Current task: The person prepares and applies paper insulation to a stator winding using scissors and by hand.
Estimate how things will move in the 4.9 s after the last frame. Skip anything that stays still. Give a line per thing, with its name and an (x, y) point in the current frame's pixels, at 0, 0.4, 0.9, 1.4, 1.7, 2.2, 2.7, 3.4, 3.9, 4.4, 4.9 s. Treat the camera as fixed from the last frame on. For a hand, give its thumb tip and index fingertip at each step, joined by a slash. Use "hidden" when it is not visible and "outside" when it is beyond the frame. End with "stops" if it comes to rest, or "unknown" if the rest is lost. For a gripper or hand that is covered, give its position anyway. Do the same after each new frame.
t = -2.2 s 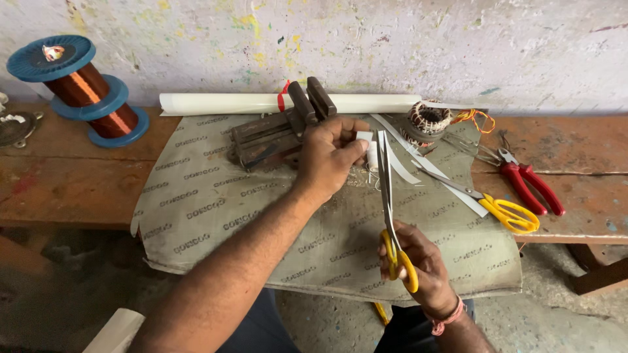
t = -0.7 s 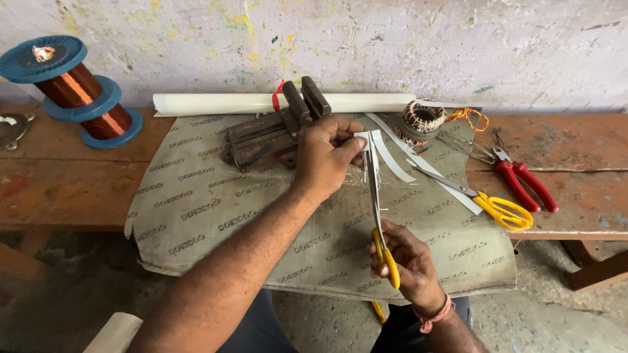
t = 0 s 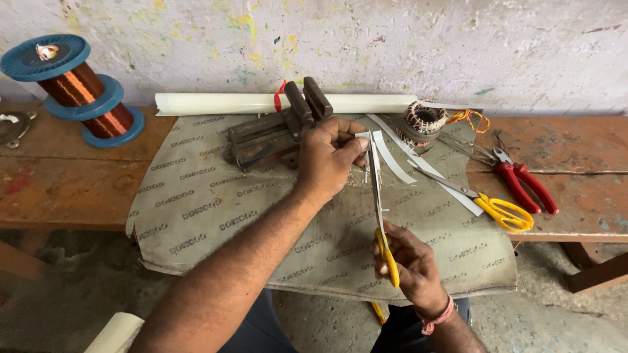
large yellow-handled scissors: (380, 224) (382, 225) (437, 203) (424, 203) stops
small white insulation paper piece: (363, 138) (362, 140) (314, 147) (312, 147) (330, 154) (328, 176) (331, 152) (326, 145) (323, 148) hidden hidden
left hand: (363, 140)/(362, 133) (364, 142)/(362, 135) (311, 144)/(316, 139) (312, 140)/(315, 133) (328, 150)/(331, 146) (325, 168)/(325, 169) (285, 159)/(287, 159) stops
right hand: (381, 266)/(381, 224) (384, 267)/(382, 228) (435, 213)/(440, 203) (421, 213)/(429, 206) (333, 184)/(345, 145) (324, 185)/(325, 167) (327, 156)/(335, 149) (328, 144)/(332, 145) (324, 146)/(331, 147) (329, 143)/(333, 147) (321, 145)/(328, 146)

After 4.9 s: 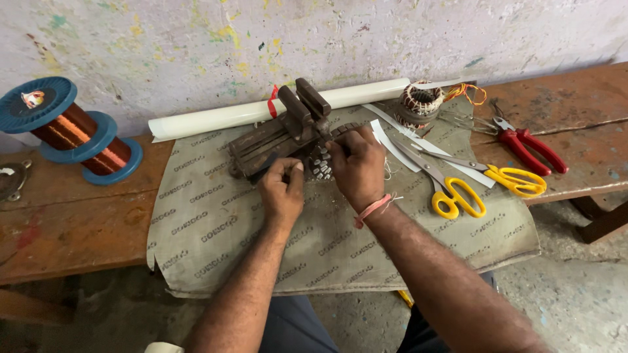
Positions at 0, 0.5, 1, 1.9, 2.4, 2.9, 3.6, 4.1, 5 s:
large yellow-handled scissors: (441, 179) (441, 179) (441, 179) (441, 179) (431, 171) (451, 181) (396, 215) (396, 212) (437, 176)
small white insulation paper piece: hidden hidden hidden hidden (347, 176) (356, 158) (362, 148) (361, 148) (321, 155)
left hand: (299, 166)/(300, 165) (298, 164)/(298, 165) (297, 164)/(298, 165) (322, 147)/(317, 134) (348, 172)/(349, 177) (356, 152)/(355, 153) (363, 142)/(359, 149) (363, 142)/(361, 147) (320, 151)/(319, 147)
right hand: (331, 143)/(337, 143) (332, 149)/(336, 144) (338, 150)/(338, 149) (345, 140)/(351, 140) (429, 183)/(435, 180) (451, 197)/(459, 178) (412, 260)/(396, 213) (416, 257)/(399, 211) (445, 194)/(447, 187)

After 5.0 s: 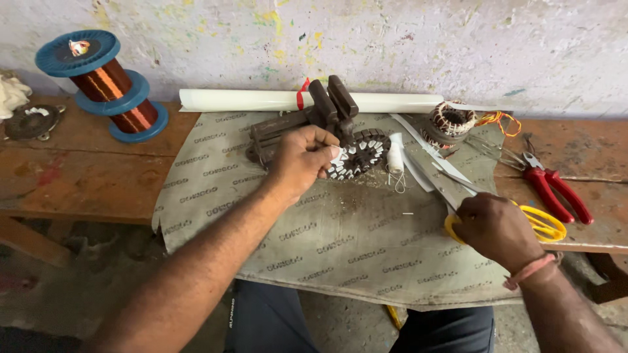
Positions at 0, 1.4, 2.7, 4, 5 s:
small white insulation paper piece: (337, 154) (360, 149) (351, 149) hidden hidden
left hand: (337, 150)/(336, 147) (318, 165)/(320, 163) (316, 170)/(319, 170) (350, 142)/(353, 125) (350, 150)/(331, 103)
right hand: (454, 219)/(457, 212) (360, 154)/(367, 148) (353, 147)/(361, 146) (364, 145)/(368, 147) (364, 146)/(360, 122)

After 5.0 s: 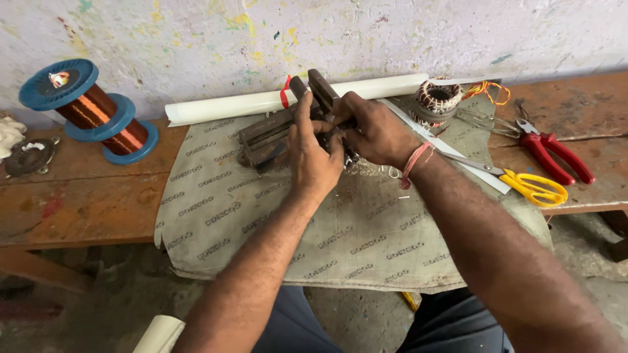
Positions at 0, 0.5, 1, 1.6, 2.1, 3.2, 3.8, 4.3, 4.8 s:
left hand: (335, 140)/(307, 95) (333, 143)/(304, 108) (344, 99)/(318, 78) (353, 109)/(326, 82) (350, 109)/(325, 81) (352, 108)/(338, 91) (341, 111)/(338, 96) (418, 173)/(418, 155) (438, 172)/(439, 161)
right hand: (347, 134)/(339, 110) (388, 118)/(387, 99) (363, 92)/(344, 95) (376, 88)/(353, 104) (360, 106)/(348, 113) (368, 94)/(353, 107) (349, 106)/(346, 110) (458, 182)/(464, 175) (456, 195)/(463, 177)

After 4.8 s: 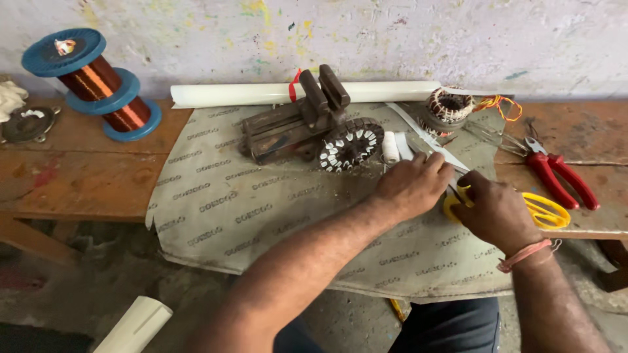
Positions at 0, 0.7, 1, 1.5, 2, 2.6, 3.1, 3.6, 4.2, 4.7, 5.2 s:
large yellow-handled scissors: (455, 191) (410, 194) (404, 189) (405, 192) (406, 205) (410, 215) (399, 212) (400, 211) (401, 212) (441, 180) (428, 179)
short white insulation paper strip: (405, 148) (392, 76) (421, 88) (414, 95) (419, 110) (419, 158) stops
small white insulation paper piece: hidden hidden hidden hidden hidden (375, 124) (372, 127) (373, 125) (371, 128) (330, 126) (325, 133)
left hand: (438, 179)/(440, 168) (366, 84)/(365, 73) (379, 98)/(378, 88) (383, 103)/(383, 96) (387, 115)/(389, 110) (375, 128)/(377, 113) (373, 129)/(373, 116) (374, 128)/(374, 118) (373, 129)/(374, 121) (326, 121)/(329, 114) (323, 128)/(331, 120)
right hand: (453, 204)/(463, 187) (422, 235)/(410, 190) (410, 237)/(405, 189) (412, 237)/(408, 191) (411, 249)/(409, 206) (417, 269)/(409, 214) (404, 257)/(402, 213) (404, 258)/(404, 213) (405, 258)/(403, 214) (441, 204)/(449, 197) (412, 202)/(422, 184)

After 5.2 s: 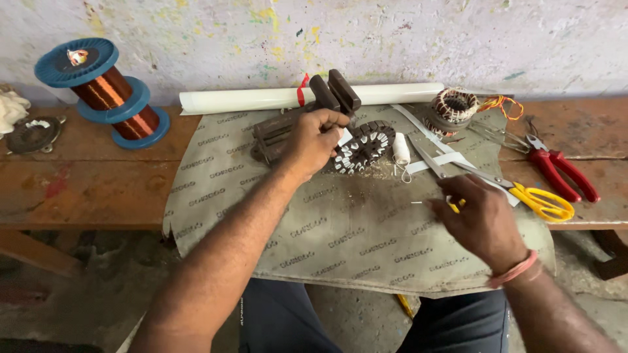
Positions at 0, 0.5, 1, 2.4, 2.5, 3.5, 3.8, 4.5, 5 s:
large yellow-handled scissors: (444, 180) (454, 189) stops
small white insulation paper piece: (344, 137) (358, 164) (356, 160) hidden hidden hidden hidden hidden hidden
left hand: (343, 132)/(349, 125) (354, 156)/(357, 153) (346, 159)/(350, 156) (320, 154)/(323, 150) (320, 153)/(322, 149) (367, 147)/(352, 120) (369, 141)/(358, 129) (363, 144)/(356, 133) (368, 147)/(345, 123)
right hand: (433, 202)/(442, 185) (358, 174)/(359, 156) (359, 167)/(363, 156) (354, 140)/(363, 142) (350, 142)/(361, 142) (383, 167)/(389, 168) (383, 174)/(386, 174) (384, 175)/(387, 173) (391, 172)/(393, 170)

